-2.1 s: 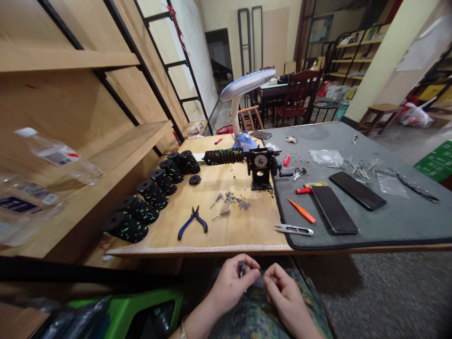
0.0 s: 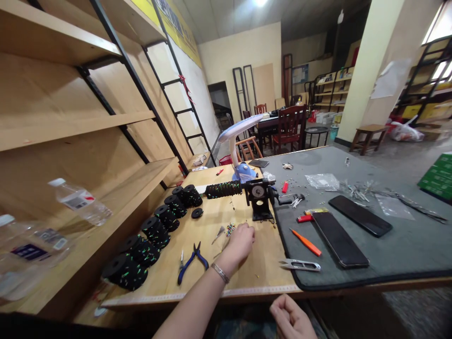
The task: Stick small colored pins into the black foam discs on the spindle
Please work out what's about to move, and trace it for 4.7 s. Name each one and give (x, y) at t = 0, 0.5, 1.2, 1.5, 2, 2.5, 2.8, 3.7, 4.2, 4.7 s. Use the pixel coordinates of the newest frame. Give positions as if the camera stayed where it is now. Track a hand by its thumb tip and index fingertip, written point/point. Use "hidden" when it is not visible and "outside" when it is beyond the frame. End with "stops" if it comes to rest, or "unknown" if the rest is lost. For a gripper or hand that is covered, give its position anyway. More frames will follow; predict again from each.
left hand: (252, 237)/(255, 240) (258, 238)/(264, 240) (254, 254)/(256, 260) (261, 285)/(262, 294) (256, 295)/(260, 303) (257, 295)/(259, 304) (257, 294)/(260, 304) (259, 297)/(260, 305) (260, 300)/(262, 310) (260, 306)/(265, 314)
right hand: (273, 302)/(276, 317) (275, 302)/(277, 317) (275, 301)/(278, 317) (268, 306)/(269, 322) (257, 309)/(261, 328) (256, 307)/(261, 327) (257, 308)/(262, 328) (258, 308)/(262, 327) (260, 304)/(262, 320) (260, 301)/(262, 318)

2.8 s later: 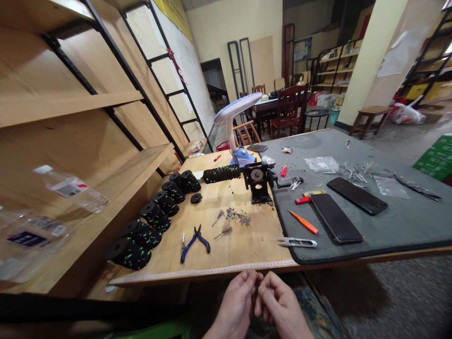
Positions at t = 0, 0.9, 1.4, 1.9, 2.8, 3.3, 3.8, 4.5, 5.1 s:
white-handled wire threader with dark beads: (183, 240) (183, 240) (183, 240) (183, 240) (183, 240) (183, 240) (183, 240) (183, 240) (191, 249)
left hand: (257, 269)/(259, 277) (258, 271)/(260, 278) (260, 274)/(261, 283) (259, 279)/(264, 285) (252, 264)/(253, 274) unknown
right hand: (257, 281)/(262, 297) (258, 281)/(262, 296) (260, 277)/(261, 290) (260, 275)/(262, 288) (252, 273)/(259, 284) unknown

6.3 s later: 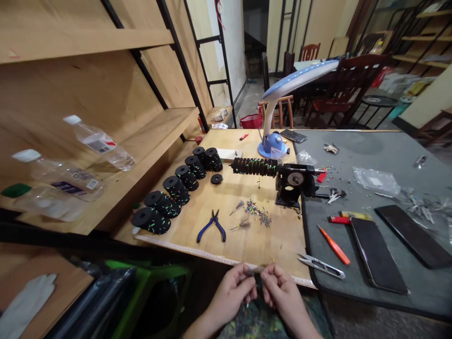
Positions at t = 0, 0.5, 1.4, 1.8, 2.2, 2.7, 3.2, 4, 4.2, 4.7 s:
white-handled wire threader with dark beads: (251, 274) (254, 274) (251, 287) (254, 282) (254, 281) (250, 283) (250, 280) (252, 286) stops
left hand: (259, 276)/(255, 281) (263, 277)/(259, 283) (258, 274)/(255, 280) (263, 279)/(258, 286) (263, 277)/(261, 284) (258, 275)/(256, 280) (256, 277)/(254, 283) (258, 285)/(258, 290) stops
right hand: (262, 270)/(263, 279) (259, 269)/(260, 280) (260, 275)/(262, 288) (261, 272)/(263, 284) (261, 272)/(263, 283) (259, 278)/(262, 291) (258, 278)/(262, 291) (261, 275)/(261, 284) (265, 270)/(266, 282) (265, 271)/(266, 284)

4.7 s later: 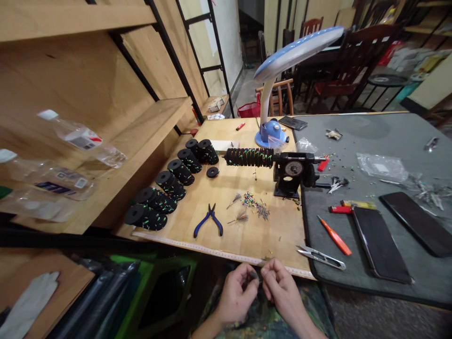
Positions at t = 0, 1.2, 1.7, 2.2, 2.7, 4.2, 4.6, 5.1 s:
white-handled wire threader with dark beads: (249, 280) (235, 266) (236, 271) (235, 275) hidden (201, 210) stops
wire threader with brownish beads: (240, 218) (240, 218) (240, 218) (240, 218) (240, 218) (259, 260) (258, 263) (259, 265)
left hand: (259, 280)/(256, 283) (246, 265)/(251, 265) (252, 266)/(252, 277) (247, 266)/(250, 275) (210, 214)/(210, 205) (265, 263)/(258, 269) (267, 264)/(259, 269) (263, 263)/(261, 268)
right hand: (262, 266)/(264, 277) (266, 271)/(268, 282) (265, 266)/(261, 265) (250, 275)/(256, 284) (267, 261)/(267, 270) (263, 257)/(263, 266) (264, 257)/(263, 264) (267, 260)/(265, 268)

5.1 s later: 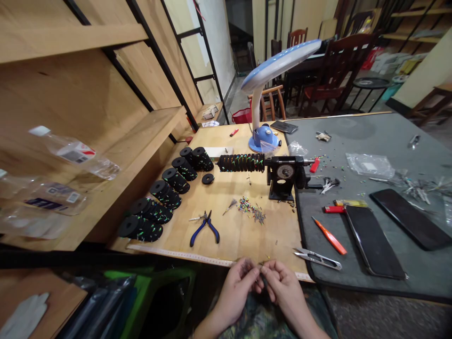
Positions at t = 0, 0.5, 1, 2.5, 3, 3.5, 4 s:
wire threader with brownish beads: (256, 270) (252, 270) (250, 270) (250, 273) (250, 275) (249, 278) (236, 254)
left hand: (260, 268)/(258, 273) (254, 266)/(253, 274) (254, 268)/(253, 274) (258, 280)/(258, 279) (256, 283)/(258, 285) (259, 275)/(260, 280) (241, 245)/(247, 252)
right hand: (263, 264)/(263, 273) (261, 268)/(263, 279) (256, 269)/(259, 283) (266, 261)/(265, 269) (266, 265)/(266, 273) (262, 268)/(263, 276) (261, 280)/(268, 290)

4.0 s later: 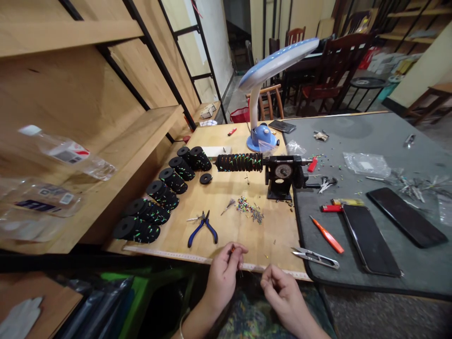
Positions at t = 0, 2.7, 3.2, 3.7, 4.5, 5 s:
white-handled wire threader with dark beads: (194, 218) hidden (245, 285) (250, 281) (250, 276) (251, 276)
wire threader with brownish beads: (234, 254) (211, 223) stops
left hand: (239, 245)/(245, 252) (187, 213)/(190, 213) (252, 269)/(248, 275) (260, 275)/(254, 281) (259, 273)/(255, 269) (259, 269)/(255, 276)

